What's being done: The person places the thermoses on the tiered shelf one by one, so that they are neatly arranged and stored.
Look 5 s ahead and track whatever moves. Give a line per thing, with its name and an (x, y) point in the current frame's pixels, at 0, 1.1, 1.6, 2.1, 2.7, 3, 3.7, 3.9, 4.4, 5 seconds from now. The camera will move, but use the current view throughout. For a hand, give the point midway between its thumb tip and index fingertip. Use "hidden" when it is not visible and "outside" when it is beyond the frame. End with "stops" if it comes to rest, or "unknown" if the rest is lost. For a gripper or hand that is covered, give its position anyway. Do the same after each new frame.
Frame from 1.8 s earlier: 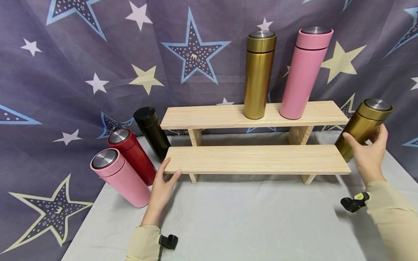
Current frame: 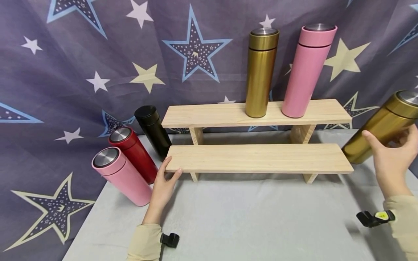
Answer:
gold thermos: (384, 127) (382, 121) (369, 122) (354, 122) (326, 122) (311, 122) (284, 124) (278, 124) (261, 124) (248, 119)
right hand: (377, 125) (375, 120) (360, 122) (343, 122) (316, 122) (302, 122) (275, 124) (269, 124) (254, 123) (241, 118)

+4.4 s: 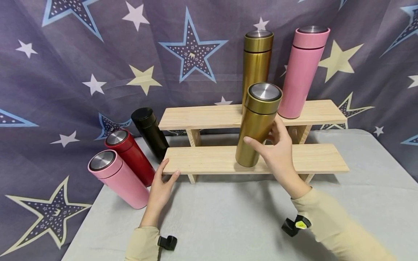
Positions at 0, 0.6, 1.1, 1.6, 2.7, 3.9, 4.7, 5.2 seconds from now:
gold thermos: (257, 125) (244, 120) (230, 112) (226, 101) (220, 81) (210, 78) stops
right hand: (250, 124) (237, 119) (225, 111) (221, 98) (214, 77) (206, 73) (208, 74) (209, 76)

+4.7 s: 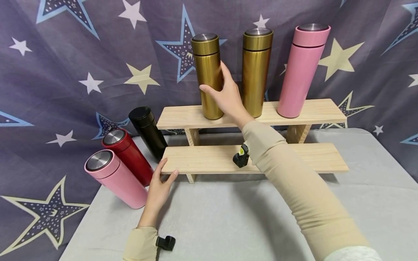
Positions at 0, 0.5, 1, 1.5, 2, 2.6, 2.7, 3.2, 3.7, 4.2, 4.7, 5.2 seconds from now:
right hand: (206, 72) (208, 75) (213, 81) (219, 91) (228, 105) (241, 119) (245, 122) (257, 129) (267, 137) (289, 139) (307, 138) (317, 137)

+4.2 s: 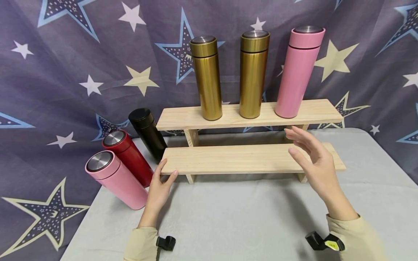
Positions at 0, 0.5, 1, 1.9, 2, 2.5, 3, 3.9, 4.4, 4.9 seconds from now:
left hand: (169, 165) (168, 164) (168, 165) (168, 165) (168, 164) (168, 164) (168, 165) (165, 166) (160, 174) (142, 189)
right hand: (286, 138) (304, 137) (314, 137) (330, 139) (330, 140) (331, 145) (327, 150) stops

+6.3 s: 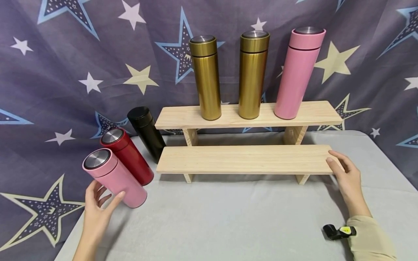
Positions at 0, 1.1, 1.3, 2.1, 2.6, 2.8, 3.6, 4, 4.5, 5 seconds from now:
pink thermos: (116, 178) (116, 178) (116, 178) (116, 181) (125, 178) (128, 176) (163, 165) (181, 163) (201, 156) (222, 153)
left hand: (109, 183) (114, 180) (114, 180) (114, 183) (122, 179) (127, 177) (161, 168) (178, 165) (197, 159) (218, 155)

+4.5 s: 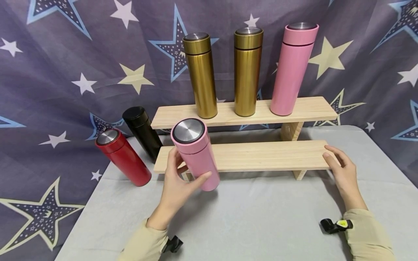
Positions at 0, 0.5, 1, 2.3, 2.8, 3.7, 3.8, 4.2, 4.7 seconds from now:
pink thermos: (197, 155) (218, 151) (239, 149) (284, 132) (297, 123) (301, 121) (300, 121) (298, 124) (296, 123)
left hand: (194, 158) (214, 153) (233, 152) (275, 135) (287, 126) (292, 121) (291, 121) (289, 122) (288, 122)

